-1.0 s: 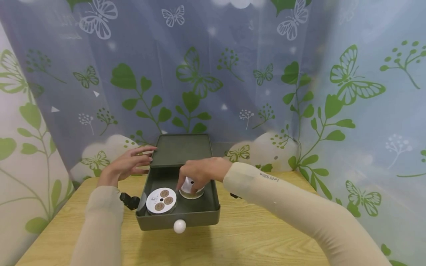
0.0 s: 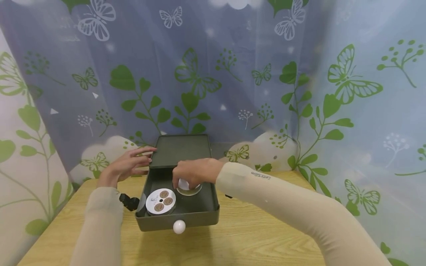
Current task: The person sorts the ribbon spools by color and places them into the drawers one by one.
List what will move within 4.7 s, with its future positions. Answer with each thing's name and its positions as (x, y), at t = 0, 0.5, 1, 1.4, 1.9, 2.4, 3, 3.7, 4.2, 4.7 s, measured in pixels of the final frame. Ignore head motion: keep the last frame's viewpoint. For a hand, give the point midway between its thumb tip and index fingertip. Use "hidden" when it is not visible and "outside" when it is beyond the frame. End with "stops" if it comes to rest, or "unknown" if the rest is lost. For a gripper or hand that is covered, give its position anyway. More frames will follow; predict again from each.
right hand: (185, 185) (194, 169) (233, 156) (254, 156) (268, 164) (279, 175) (280, 184) (279, 188) stops

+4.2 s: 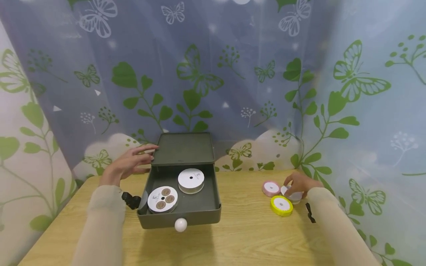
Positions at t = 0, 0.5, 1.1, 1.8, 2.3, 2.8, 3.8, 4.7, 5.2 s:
white ribbon spool: (292, 194) (291, 193) (288, 183) (261, 166) (238, 168) (215, 174) (200, 182) (199, 191) (199, 194)
right hand: (281, 188) (279, 188) (278, 176) (255, 163) (231, 166) (210, 173) (195, 180) (194, 189) (194, 193)

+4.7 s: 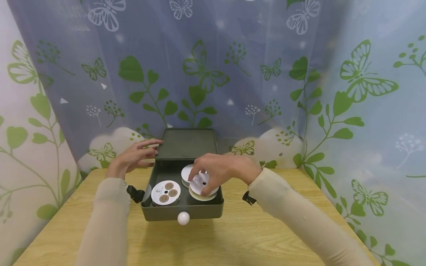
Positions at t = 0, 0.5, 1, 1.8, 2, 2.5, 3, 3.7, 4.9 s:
white ribbon spool: (203, 186) (205, 189) (205, 193) (205, 196) (202, 191) stops
right hand: (198, 185) (197, 188) (196, 192) (196, 192) (196, 189) (196, 187) (192, 196) (190, 218) (184, 218)

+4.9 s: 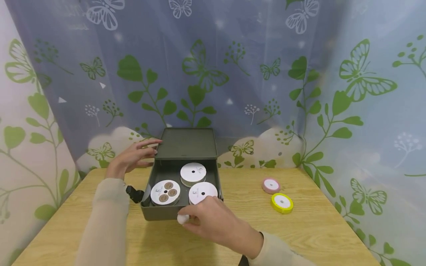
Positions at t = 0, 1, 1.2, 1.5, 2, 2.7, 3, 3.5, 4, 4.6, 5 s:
dark green drawer with white knob: (183, 193) (184, 190) (184, 190) (184, 189) (185, 185) (185, 179) (186, 176) (185, 172) (185, 168) stops
right hand: (184, 217) (184, 212) (184, 210) (185, 208) (184, 201) (184, 189) (186, 184) (184, 177) (185, 172) (186, 168) (186, 167)

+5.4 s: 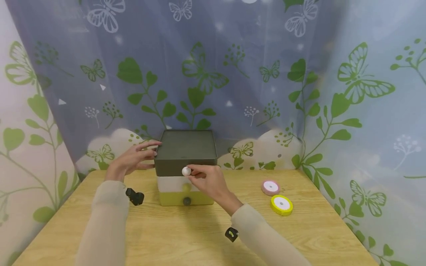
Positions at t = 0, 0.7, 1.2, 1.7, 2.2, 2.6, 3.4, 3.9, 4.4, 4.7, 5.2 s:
white drawer with yellow-green knob: (186, 184) (186, 184) (186, 183) (186, 184) (186, 184) (187, 185) (187, 189) (186, 192) (186, 197) (186, 199) (186, 202)
right hand: (189, 170) (189, 181) (186, 184) (185, 184) (186, 185) (186, 187) (185, 194) (184, 200) (185, 208) (186, 213) (185, 219)

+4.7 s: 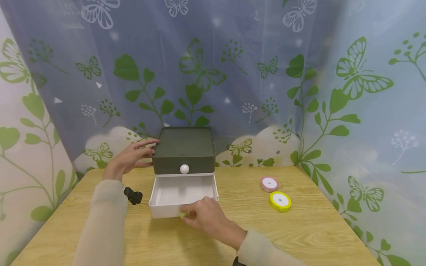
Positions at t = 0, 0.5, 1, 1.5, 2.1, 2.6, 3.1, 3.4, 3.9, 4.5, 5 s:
white drawer with yellow-green knob: (184, 197) (184, 200) (183, 202) (183, 202) (182, 202) (185, 204) (183, 205) stops
right hand: (184, 211) (183, 217) (183, 222) (183, 222) (183, 223) (185, 223) (182, 225) (179, 228) (180, 228) (224, 197) (260, 194)

